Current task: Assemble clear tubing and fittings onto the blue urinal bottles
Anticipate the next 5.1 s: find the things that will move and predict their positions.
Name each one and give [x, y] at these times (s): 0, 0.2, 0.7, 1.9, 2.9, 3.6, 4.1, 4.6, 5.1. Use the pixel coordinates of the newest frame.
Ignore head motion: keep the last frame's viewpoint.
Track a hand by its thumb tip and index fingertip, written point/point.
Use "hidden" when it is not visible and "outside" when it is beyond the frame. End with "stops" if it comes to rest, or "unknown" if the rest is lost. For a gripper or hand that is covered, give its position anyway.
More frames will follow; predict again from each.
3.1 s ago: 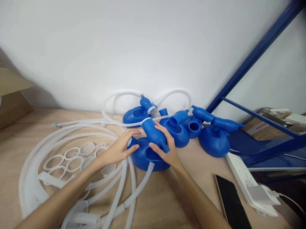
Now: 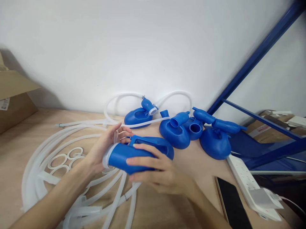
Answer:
blue urinal funnel receiver: [130, 159] [127, 166] [124, 177] [134, 155] [135, 160] [138, 160] [143, 149] [143, 144] [154, 133]
translucent cap with tether: [110, 151] [106, 154] [102, 164] [126, 162] [137, 167] [132, 171] [134, 135] [135, 128] [149, 119]
blue urinal bottle: [155, 146] [155, 146] [155, 146] [155, 146] [155, 146] [155, 146] [155, 146] [155, 146] [149, 157]
left hand: [121, 123]/[128, 129] [125, 123]/[133, 132] [120, 129]/[137, 129] [141, 153]/[141, 151] [137, 158]/[146, 163] [141, 165]/[149, 161] [136, 150]/[138, 125] [138, 131]/[134, 126] [138, 148]/[140, 137]
right hand: [145, 175]/[132, 180] [134, 189]/[126, 195] [129, 206]/[125, 209] [140, 169]/[142, 150] [147, 165]/[151, 162] [152, 165]/[154, 166] [161, 140]/[157, 137] [139, 155]/[142, 131] [154, 134]/[158, 120]

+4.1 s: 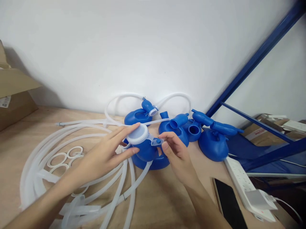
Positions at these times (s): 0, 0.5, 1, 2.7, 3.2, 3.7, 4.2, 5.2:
blue urinal funnel receiver: [144, 148] [143, 144] [154, 134] [154, 136] stops
translucent cap with tether: [138, 134] [137, 127] [150, 120] [148, 123] stops
blue urinal bottle: [153, 160] [153, 160] [149, 157] stops
clear corrugated tube with lid fitting: [32, 156] [32, 156] [32, 156] [27, 153] [14, 131] [29, 140] [35, 148] [54, 148]
left hand: [137, 149]/[140, 125] [139, 131]/[134, 127] [138, 148]/[141, 137] [103, 125]/[96, 125] [76, 113]/[65, 109] [109, 139]/[111, 127] [119, 145]/[128, 134] [140, 144]/[138, 133]
right hand: [162, 139]/[157, 137] [139, 155]/[143, 131] [155, 134]/[158, 121] [162, 130]/[154, 130] [162, 130]/[154, 130] [160, 132]/[154, 132] [160, 132]/[155, 131] [163, 133]/[158, 127]

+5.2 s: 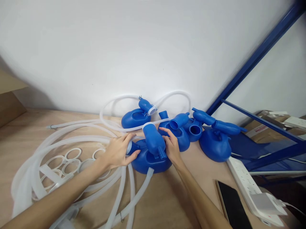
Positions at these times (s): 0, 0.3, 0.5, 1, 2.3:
clear corrugated tube with lid fitting: [30, 163] [30, 165] [32, 163] hidden [38, 153]
left hand: [138, 148]/[136, 136] [136, 148]/[139, 139] [136, 151]/[139, 143] unknown
right hand: [163, 135]/[158, 129] [162, 135]/[156, 128] [162, 135]/[156, 130] [159, 134]/[154, 133] [159, 133]/[153, 133]

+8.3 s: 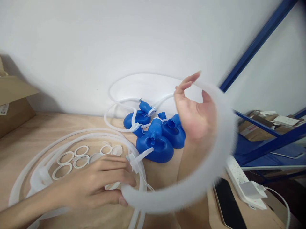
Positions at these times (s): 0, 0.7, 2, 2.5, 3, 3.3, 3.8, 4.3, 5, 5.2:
blue urinal funnel receiver: [155, 129] [155, 129] [152, 130] [151, 129] [151, 126] [148, 119] [153, 112] [154, 122] [149, 131] [149, 132]
translucent cap with tether: [157, 120] [157, 120] [154, 119] [152, 119] [150, 117] [146, 110] [155, 99] [157, 115] [163, 123] [166, 125]
clear corrugated tube with lid fitting: [222, 137] [59, 119] [47, 148] [40, 132] [43, 143] [45, 150] [46, 152] [48, 146] [46, 166] [45, 154]
left hand: [130, 191]/[135, 188] [104, 114]/[107, 121] [127, 153]/[130, 152] [107, 135]/[132, 131] unknown
right hand: [195, 89]/[194, 80] [158, 135]/[156, 118] [147, 139]/[149, 121] [147, 138]/[149, 121] [149, 136]/[149, 120] [153, 130]/[148, 120] [155, 125]/[151, 115] [149, 132]/[150, 124] [141, 136]/[139, 137] [139, 138]/[142, 127]

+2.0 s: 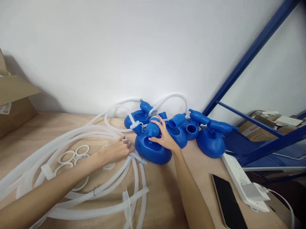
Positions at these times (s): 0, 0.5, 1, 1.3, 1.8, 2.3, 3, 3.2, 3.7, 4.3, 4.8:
blue urinal funnel receiver: [153, 130] [152, 128] [151, 126] [148, 119] [154, 112] [155, 122] [149, 130] [150, 132] [151, 134] [156, 135] [158, 134]
translucent cap with tether: [154, 119] [152, 118] [151, 116] [147, 110] [156, 98] [158, 114] [164, 122] [166, 125] [173, 133] [179, 140] [181, 132]
clear corrugated tube with lid fitting: [48, 148] [41, 131] [44, 142] [46, 149] [47, 151] [49, 145] [47, 165] [46, 153] [44, 148] [41, 159] [41, 123]
left hand: [127, 153]/[130, 151] [108, 134]/[133, 131] unknown
right hand: [148, 139]/[150, 121] [148, 138]/[150, 121] [149, 135]/[150, 120] [153, 130]/[149, 120] [156, 125]/[151, 115] [150, 131]/[150, 124] [141, 135]/[139, 137] [140, 138]/[142, 127] [152, 141]/[157, 127] [153, 146]/[161, 128] [159, 132]/[164, 126]

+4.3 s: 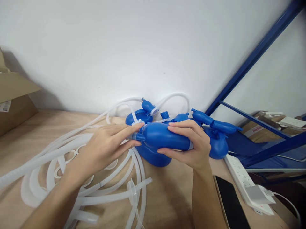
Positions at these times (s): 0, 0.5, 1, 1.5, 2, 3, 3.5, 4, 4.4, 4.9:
blue urinal funnel receiver: [165, 137] [165, 135] [166, 135] [165, 135] [170, 136] [174, 138] [174, 147] [180, 145] [170, 143] [176, 148]
translucent cap with tether: [191, 144] [190, 133] [190, 132] [189, 132] [197, 140] [203, 143] [209, 149] [216, 158] [197, 138] hidden
clear corrugated tube with lid fitting: [41, 160] [40, 122] [40, 121] [39, 117] [40, 140] [39, 155] [44, 148] [39, 146] [49, 93] [40, 103]
left hand: [137, 141]/[142, 126] [122, 135]/[136, 129] [122, 134]/[125, 130] [130, 135]/[129, 131] [135, 142]/[135, 140] [138, 142]/[139, 145] [141, 145]/[135, 156] [147, 152]/[145, 145] [145, 151]/[133, 154] [152, 151]/[139, 159]
right hand: [157, 147]/[167, 129] [164, 133]/[168, 126] [166, 130]/[168, 125] [165, 131]/[168, 125] [165, 146]/[173, 129] [167, 148]/[177, 132] [167, 159]/[174, 149] [167, 159]/[182, 139] [164, 144]/[173, 133] [163, 164]/[176, 145]

